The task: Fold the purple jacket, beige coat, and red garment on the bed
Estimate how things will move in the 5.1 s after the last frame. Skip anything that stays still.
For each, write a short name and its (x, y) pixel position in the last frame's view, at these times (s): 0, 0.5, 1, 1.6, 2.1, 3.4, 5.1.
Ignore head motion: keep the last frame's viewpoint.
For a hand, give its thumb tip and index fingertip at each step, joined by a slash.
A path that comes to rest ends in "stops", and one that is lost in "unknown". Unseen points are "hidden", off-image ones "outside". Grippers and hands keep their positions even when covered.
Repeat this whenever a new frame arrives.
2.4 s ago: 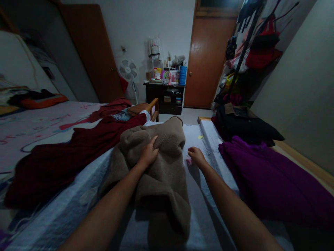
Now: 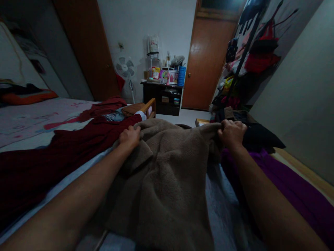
left hand: (139, 138)/(138, 131) (141, 135)/(144, 132) (161, 156)/(158, 148) (160, 156)/(157, 149) (161, 156)/(157, 149) (128, 140)/(134, 136) (171, 232)/(181, 218)
right hand: (220, 128)/(220, 125) (208, 129)/(206, 124) (209, 157)/(205, 145) (216, 123)/(216, 119) unknown

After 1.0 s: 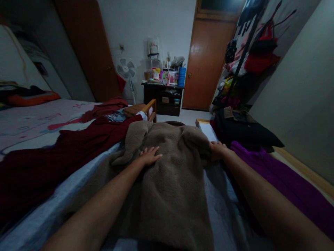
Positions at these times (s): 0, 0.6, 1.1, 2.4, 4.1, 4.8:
beige fleece coat: (166, 178) (167, 179) (166, 177) (164, 176) (165, 175) (157, 164)
left hand: (162, 155)/(158, 148) (161, 155)/(158, 148) (162, 156)/(158, 149) (130, 140)/(136, 136) (172, 227)/(181, 215) (146, 192)/(143, 168)
right hand: (209, 156)/(205, 145) (216, 123)/(216, 118) unknown

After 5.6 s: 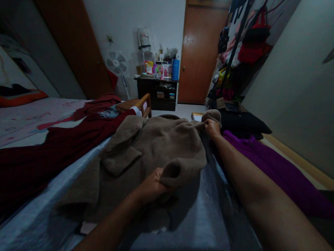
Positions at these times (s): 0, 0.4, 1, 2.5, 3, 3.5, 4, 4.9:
beige fleece coat: (154, 159) (156, 161) (165, 160) (160, 164) (159, 168) (164, 165) (166, 164) (167, 164)
left hand: (180, 188)/(179, 186) (202, 205)/(209, 196) (207, 195)/(212, 194) (129, 175)/(128, 159) (102, 146)/(105, 146) (140, 198)/(140, 183) (149, 209)/(154, 204) (138, 197)/(148, 192)
right hand: (206, 125)/(203, 123) (211, 124)/(208, 123) (214, 115)/(212, 114) (168, 163)/(171, 155) (169, 168)/(170, 158) (165, 208)/(162, 180) (173, 205)/(166, 201) (179, 222)/(172, 217)

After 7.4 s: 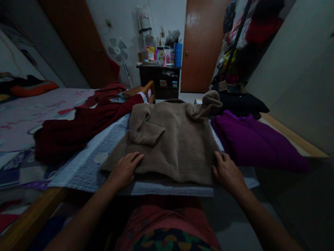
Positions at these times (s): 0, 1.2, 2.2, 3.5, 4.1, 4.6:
left hand: (130, 170)/(143, 155) (108, 170)/(119, 153) (166, 168)/(167, 157) (184, 168)/(183, 153) (184, 166)/(183, 152) (188, 174)/(188, 158)
right hand: (215, 164)/(215, 153) (182, 161)/(179, 152) (167, 160)/(167, 149) (209, 130)/(209, 128) (213, 125)/(212, 125) (214, 135)/(212, 130)

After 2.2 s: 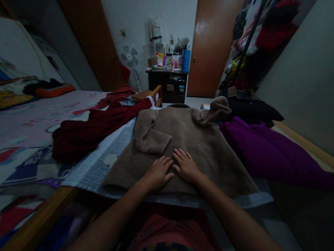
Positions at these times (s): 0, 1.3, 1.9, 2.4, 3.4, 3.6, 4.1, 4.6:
left hand: (172, 174)/(174, 162) (191, 176)/(190, 160) (191, 174)/(190, 159) (195, 183)/(195, 165) (197, 187)/(197, 169) (195, 187)/(197, 169) (153, 150)/(158, 144) (148, 114)/(149, 116)
right hand: (173, 166)/(174, 154) (218, 137)/(218, 135) (222, 132)/(220, 132) (223, 143)/(221, 137) (244, 170)/(229, 153) (227, 161)/(216, 152) (177, 147)/(174, 142) (176, 149)/(174, 143)

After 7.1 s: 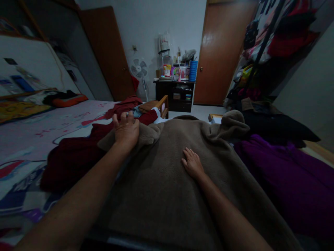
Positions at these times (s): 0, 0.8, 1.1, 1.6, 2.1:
beige fleece coat: (182, 171) (182, 170) (182, 171) (182, 170) (184, 164)
left hand: (138, 127)/(143, 124) (163, 149)/(165, 151) (144, 129)/(148, 132) (176, 150)/(176, 143) (180, 150)/(175, 144)

